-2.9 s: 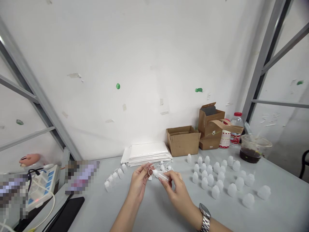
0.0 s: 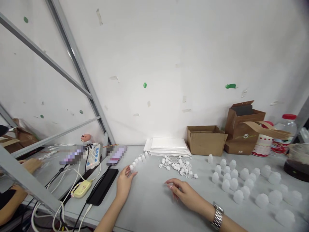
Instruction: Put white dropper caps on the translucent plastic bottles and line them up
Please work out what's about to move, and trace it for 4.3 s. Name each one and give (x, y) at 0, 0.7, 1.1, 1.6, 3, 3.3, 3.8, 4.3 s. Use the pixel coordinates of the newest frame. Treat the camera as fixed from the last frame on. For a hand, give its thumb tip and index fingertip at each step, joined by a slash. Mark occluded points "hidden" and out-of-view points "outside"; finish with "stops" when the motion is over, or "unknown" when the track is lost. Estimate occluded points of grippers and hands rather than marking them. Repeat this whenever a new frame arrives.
translucent plastic bottle: (215, 177) (215, 177) (215, 177) (211, 177) (178, 170) (171, 175) (175, 171) (176, 174)
white dropper cap: hidden (169, 164) (161, 159) (163, 159) (161, 156) (166, 157) (171, 163) (172, 164)
left hand: (136, 171)/(131, 166) (171, 166)/(171, 161) (162, 160)/(163, 156) (163, 160)/(164, 157) (160, 154)/(158, 149) (163, 157)/(163, 156) (172, 163)/(174, 164) (173, 163)/(176, 166)
right hand: (170, 185)/(165, 185) (186, 164)/(182, 161) (216, 170)/(218, 171) (210, 173)/(210, 178) (175, 170)/(178, 178) (169, 177)/(174, 186) (173, 172)/(173, 179) (172, 173)/(174, 178)

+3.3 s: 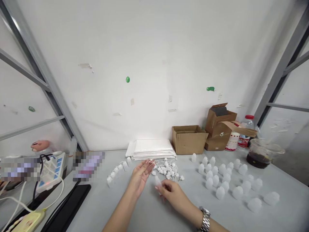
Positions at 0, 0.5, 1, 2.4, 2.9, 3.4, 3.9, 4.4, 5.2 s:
translucent plastic bottle: (158, 182) (162, 177) (163, 180) (163, 174) (165, 175) (164, 175) (163, 176) stops
white dropper cap: (152, 162) (158, 169) (158, 170) (157, 167) (158, 170) stops
left hand: (149, 162)/(149, 161) (158, 168)/(160, 169) (160, 169)/(163, 171) (158, 167)/(166, 168) (161, 171)/(165, 167) (159, 170)/(163, 166) (160, 171)/(164, 169) (159, 169)/(164, 169) (161, 171)/(168, 173)
right hand: (156, 185)/(160, 194) (160, 179)/(160, 186) (158, 181)/(161, 185) (166, 176)/(162, 182) (164, 174)/(164, 182) (164, 175)/(162, 181) (164, 176)/(164, 188) (166, 176)/(161, 183) (162, 178)/(162, 190)

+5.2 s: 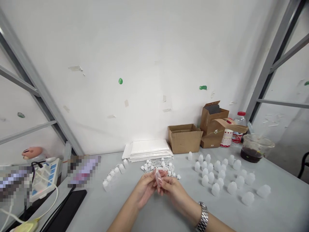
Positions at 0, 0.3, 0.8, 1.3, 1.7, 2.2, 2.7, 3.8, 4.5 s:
left hand: (157, 171)/(164, 172) (155, 169)/(162, 169) (159, 172)/(164, 169) (156, 168)/(162, 168) (152, 165)/(161, 164) (157, 170)/(161, 168) (156, 171)/(159, 162) (157, 171)/(163, 168) (150, 169)/(159, 165)
right hand: (157, 178)/(159, 190) (160, 177)/(154, 186) (162, 174)/(159, 185) (161, 176)/(157, 184) (164, 173)/(158, 184) (163, 174)/(158, 185) (161, 175)/(157, 182) (158, 178)/(157, 185) (161, 178)/(156, 185)

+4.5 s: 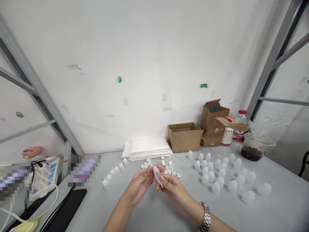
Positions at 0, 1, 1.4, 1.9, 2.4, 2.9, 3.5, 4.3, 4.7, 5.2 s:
translucent plastic bottle: (158, 177) (159, 175) (160, 177) (157, 174) (159, 179) (174, 159) (169, 164) (160, 173) stops
white dropper cap: (154, 168) (153, 167) (154, 168) (153, 165) (156, 170) (148, 171) (149, 177) (149, 187) stops
left hand: (150, 169)/(159, 165) (152, 166)/(159, 164) (156, 169)/(160, 166) (151, 164)/(158, 163) (157, 170)/(163, 169) (153, 172)/(153, 168) (149, 168)/(151, 167) (154, 167)/(155, 161) (154, 167)/(155, 162) (152, 166)/(148, 162)
right hand: (161, 177)/(155, 184) (163, 173)/(156, 183) (162, 173)/(159, 188) (159, 177)/(155, 181) (157, 181)/(155, 186) (173, 161)/(171, 163) (167, 166)/(165, 170) (160, 178)/(162, 177) stops

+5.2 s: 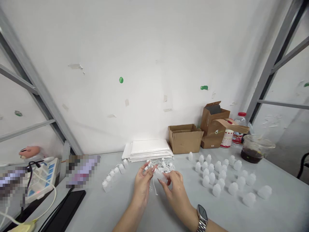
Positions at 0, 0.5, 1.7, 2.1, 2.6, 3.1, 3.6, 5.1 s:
translucent plastic bottle: (161, 177) (161, 177) (160, 175) (160, 175) (165, 169) (162, 173) stops
white dropper cap: (154, 168) (155, 169) (153, 168) (154, 169) (160, 163) (156, 169) (156, 170) (158, 174)
left hand: (153, 167)/(148, 163) (154, 168)/(152, 163) (154, 167)/(150, 163) (154, 168)/(152, 163) (150, 163)/(159, 165) (147, 167)/(147, 162) (150, 165)/(150, 164) (155, 169)/(154, 169)
right hand: (162, 180)/(162, 180) (159, 179)/(162, 182) (161, 176)/(161, 182) (166, 170)/(162, 187) (169, 166)/(168, 181) (166, 167)/(166, 186) (167, 168)/(168, 187) (162, 172)/(171, 187)

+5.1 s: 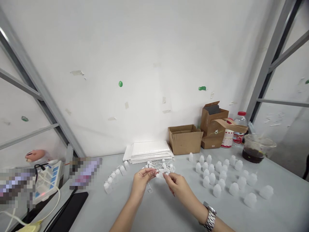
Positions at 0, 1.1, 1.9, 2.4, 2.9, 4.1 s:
translucent plastic bottle: (162, 175) (162, 175) (160, 177) (161, 175) (105, 207) (106, 192)
white dropper cap: (158, 175) (157, 173) (156, 175) (155, 171) (106, 202) (105, 188)
left hand: (155, 170)/(155, 170) (153, 168)/(153, 168) (154, 170)/(154, 168) (161, 177)/(162, 170) (114, 204)/(111, 200) (108, 191)/(104, 187)
right hand: (162, 173)/(172, 188) (164, 170)/(170, 187) (162, 172)/(166, 189) (165, 171)/(164, 189) (163, 174)/(156, 190) (160, 178)/(155, 197)

